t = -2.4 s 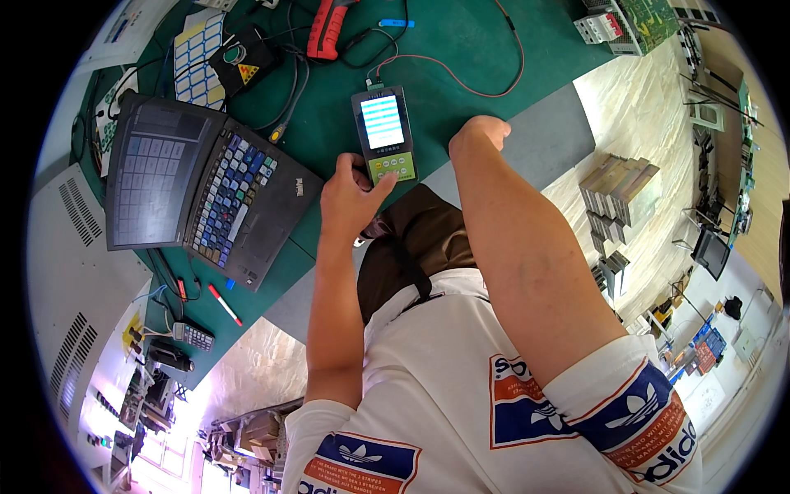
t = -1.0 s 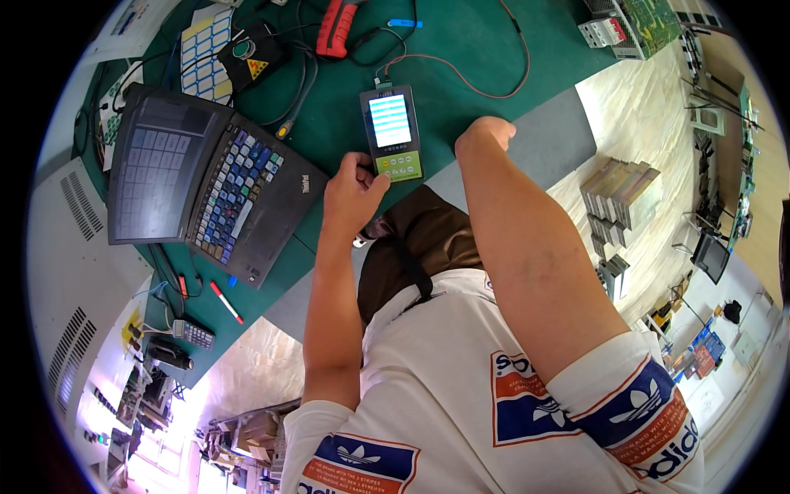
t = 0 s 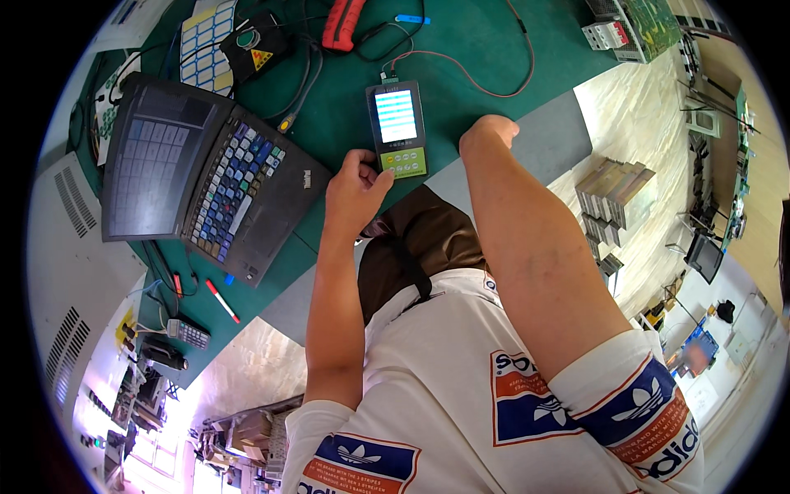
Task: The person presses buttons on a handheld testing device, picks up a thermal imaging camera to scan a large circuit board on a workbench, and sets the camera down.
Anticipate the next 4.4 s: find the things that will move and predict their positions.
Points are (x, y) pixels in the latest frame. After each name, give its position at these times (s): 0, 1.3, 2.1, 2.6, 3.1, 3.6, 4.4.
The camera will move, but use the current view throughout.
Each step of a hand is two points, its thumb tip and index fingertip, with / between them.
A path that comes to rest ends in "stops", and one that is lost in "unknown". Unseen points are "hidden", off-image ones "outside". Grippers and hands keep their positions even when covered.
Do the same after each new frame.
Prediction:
left hand: (386, 174)/(372, 161) (383, 174)/(371, 161) (382, 173)/(370, 162) (383, 174)/(368, 162) (384, 173)/(369, 160) (387, 173)/(371, 160) (412, 167)/(369, 163)

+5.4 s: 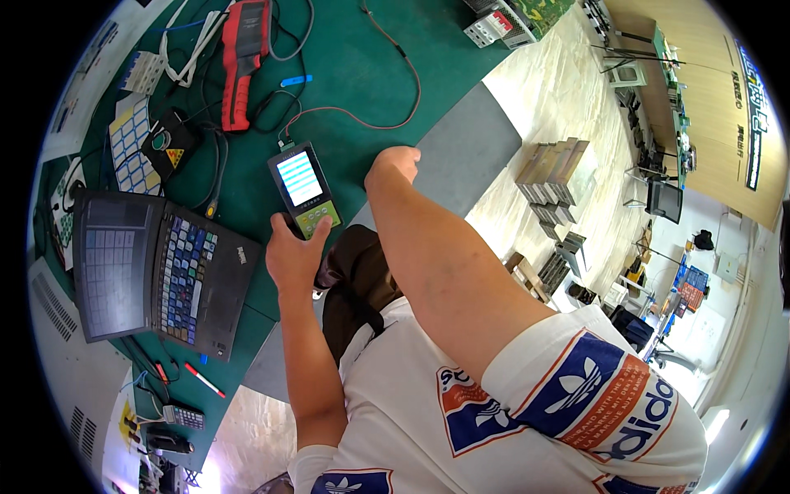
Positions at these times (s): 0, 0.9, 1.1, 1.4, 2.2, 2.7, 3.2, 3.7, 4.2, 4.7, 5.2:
left hand: (328, 219)/(291, 223) (330, 219)/(294, 223) (329, 218)/(294, 223) (330, 219)/(296, 224) (329, 219)/(295, 223) (329, 219)/(295, 224) (329, 219)/(295, 224) (330, 220)/(294, 225) (329, 222)/(294, 224) (205, 153)/(167, 141) (187, 156)/(158, 141)

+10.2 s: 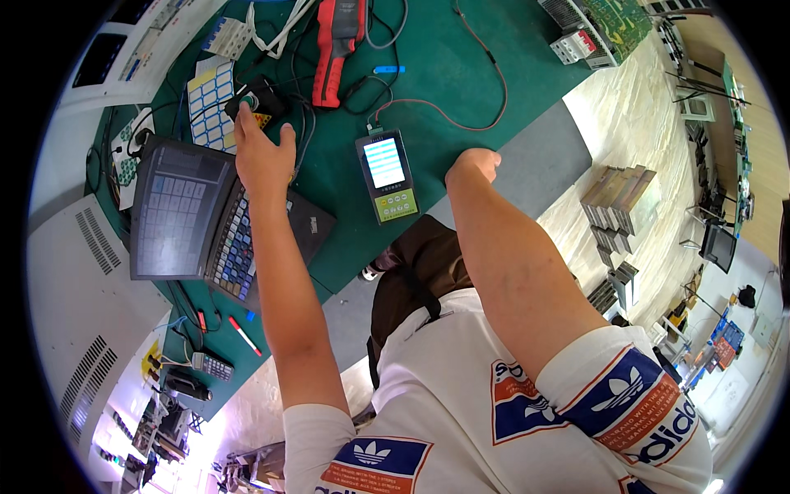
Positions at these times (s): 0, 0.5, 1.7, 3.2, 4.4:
left hand: (282, 123)/(241, 103) (277, 121)/(244, 100) (265, 336)/(259, 337) (250, 321)/(240, 334) (244, 318)/(234, 330)

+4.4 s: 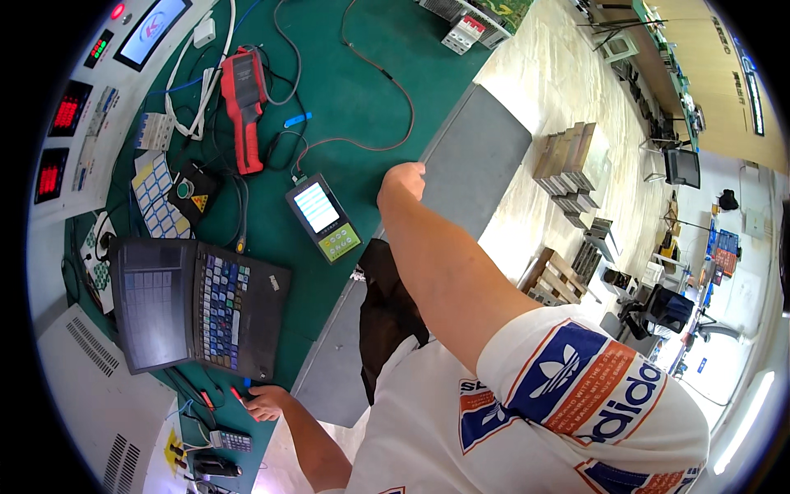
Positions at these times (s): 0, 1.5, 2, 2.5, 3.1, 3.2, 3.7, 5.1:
right hand: (423, 171)/(405, 182) (424, 170)/(412, 180) (422, 170)/(405, 180) (425, 171)/(406, 180) (429, 169)/(411, 177) (430, 170)/(411, 177) (430, 169)/(412, 175) (433, 165)/(419, 169)

